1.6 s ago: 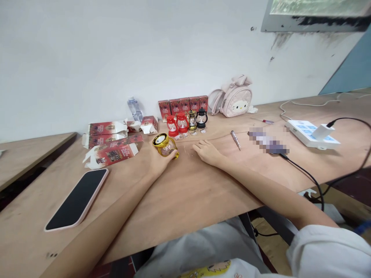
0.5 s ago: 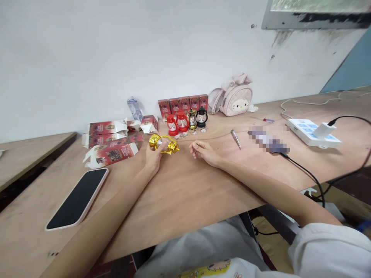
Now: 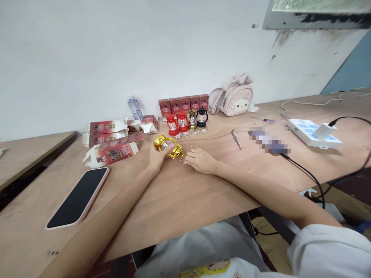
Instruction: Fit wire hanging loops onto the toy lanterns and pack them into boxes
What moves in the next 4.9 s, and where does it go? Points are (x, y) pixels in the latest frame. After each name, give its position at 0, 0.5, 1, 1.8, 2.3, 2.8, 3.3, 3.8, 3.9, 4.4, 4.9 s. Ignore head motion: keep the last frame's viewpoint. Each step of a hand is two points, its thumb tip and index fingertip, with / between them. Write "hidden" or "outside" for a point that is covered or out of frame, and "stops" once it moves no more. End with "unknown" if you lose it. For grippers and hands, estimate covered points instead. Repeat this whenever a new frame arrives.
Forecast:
gold toy lantern: (168, 146) (172, 147) (173, 148) stops
thin wire hanging loop: (185, 158) (185, 159) (185, 160) (184, 162) (184, 163) (185, 167) (184, 168) (183, 168) stops
left hand: (173, 145)/(163, 141) (176, 145)/(170, 143) (177, 145)/(170, 143) (175, 144)/(172, 143) (176, 144)/(173, 143) (179, 146)/(174, 144) (180, 147)/(175, 145) (179, 147)/(176, 144) (179, 147)/(176, 144) (175, 144)/(172, 143) (176, 146)/(178, 146)
right hand: (183, 163)/(187, 163) (184, 167)/(189, 167) (184, 166)/(188, 165) (183, 167)/(190, 169) (184, 168)/(192, 168) (185, 171)/(195, 171) (185, 173)/(194, 171) (185, 174)/(192, 174) (185, 174)/(192, 174) (183, 172)/(190, 176) (181, 173)/(188, 175)

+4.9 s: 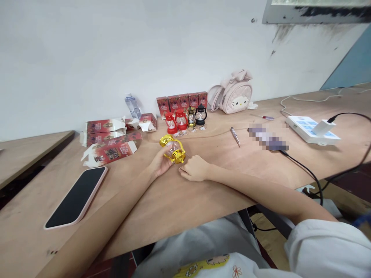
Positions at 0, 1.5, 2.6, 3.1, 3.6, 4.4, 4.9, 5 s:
gold toy lantern: (173, 148) (165, 145) (165, 147) (165, 147) (160, 145) (164, 146) (177, 148) (184, 140)
thin wire hanging loop: (179, 165) (179, 158) (183, 157) (181, 156) (177, 153) (177, 150) hidden hidden
left hand: (174, 144)/(177, 144) (166, 140)/(167, 142) (170, 143)/(168, 143) (165, 140)/(168, 143) (164, 140)/(162, 141) (161, 137)/(168, 140) (168, 139)/(180, 145) (170, 140)/(180, 146)
right hand: (179, 171)/(187, 173) (181, 147)/(178, 149) (183, 149)/(184, 156) (180, 148)/(181, 154) (181, 158)/(176, 154) (180, 160)/(175, 151) (181, 157)/(178, 146) (186, 149)/(187, 137)

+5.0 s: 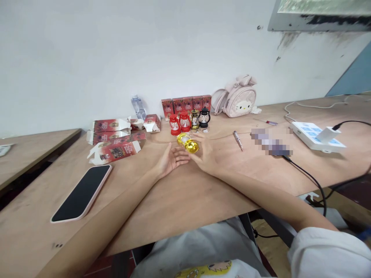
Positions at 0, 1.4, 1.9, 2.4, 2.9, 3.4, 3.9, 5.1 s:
gold toy lantern: (188, 142) (212, 140) stops
red cardboard lantern box: (117, 152) (192, 157) (197, 143) (185, 143) (180, 159) (176, 156) (175, 156) (167, 156)
left hand: (174, 141)/(183, 148) (187, 171)/(191, 170) (178, 165)/(187, 164) (163, 161)/(169, 164) (183, 171)/(180, 151) (178, 167)/(180, 150) (176, 170)/(179, 149) (182, 167)/(181, 156)

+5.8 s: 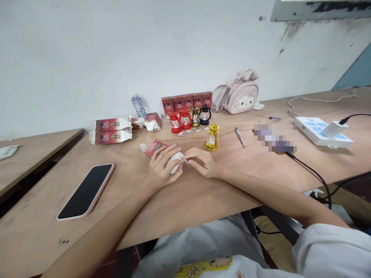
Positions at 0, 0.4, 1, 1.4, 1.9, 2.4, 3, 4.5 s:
red cardboard lantern box: (164, 154) (164, 155) (165, 153) (165, 152) (167, 151) (167, 150) (168, 150) (169, 148)
left hand: (179, 163)/(180, 163) (181, 165)/(182, 164) (178, 168)/(187, 158) (179, 165)/(187, 154) (179, 162)/(179, 146) stops
right hand: (191, 163)/(183, 160) (182, 170)/(185, 166) (181, 164)/(186, 161) (181, 163)/(185, 160) (183, 159)/(185, 152) (184, 159)/(186, 156) stops

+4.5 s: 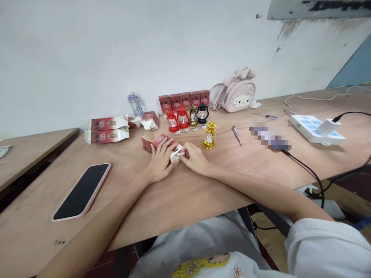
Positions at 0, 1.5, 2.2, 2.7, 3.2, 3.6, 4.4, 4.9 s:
red cardboard lantern box: (166, 147) (167, 147) (167, 147) (169, 148) (171, 148) (169, 151) (173, 152) (181, 148)
right hand: (180, 156)/(183, 154) (181, 159)/(182, 156) (181, 156)/(184, 157) (179, 164)/(177, 145) (177, 168)/(175, 156) (180, 175)/(170, 172) (183, 153)/(178, 140) (204, 129)/(211, 115)

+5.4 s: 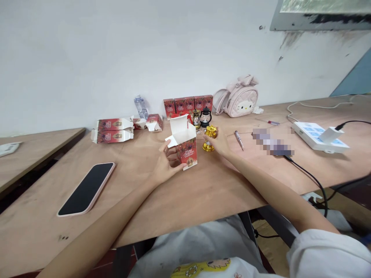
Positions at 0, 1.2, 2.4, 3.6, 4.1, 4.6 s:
gold toy lantern: (210, 138) (205, 110) (183, 138) (184, 144) (180, 147) (180, 147)
right hand: (204, 135)/(209, 129) (209, 95)/(217, 93) (183, 140)/(188, 137) (187, 131)/(181, 128) (182, 129)/(181, 127) (178, 140)/(173, 125)

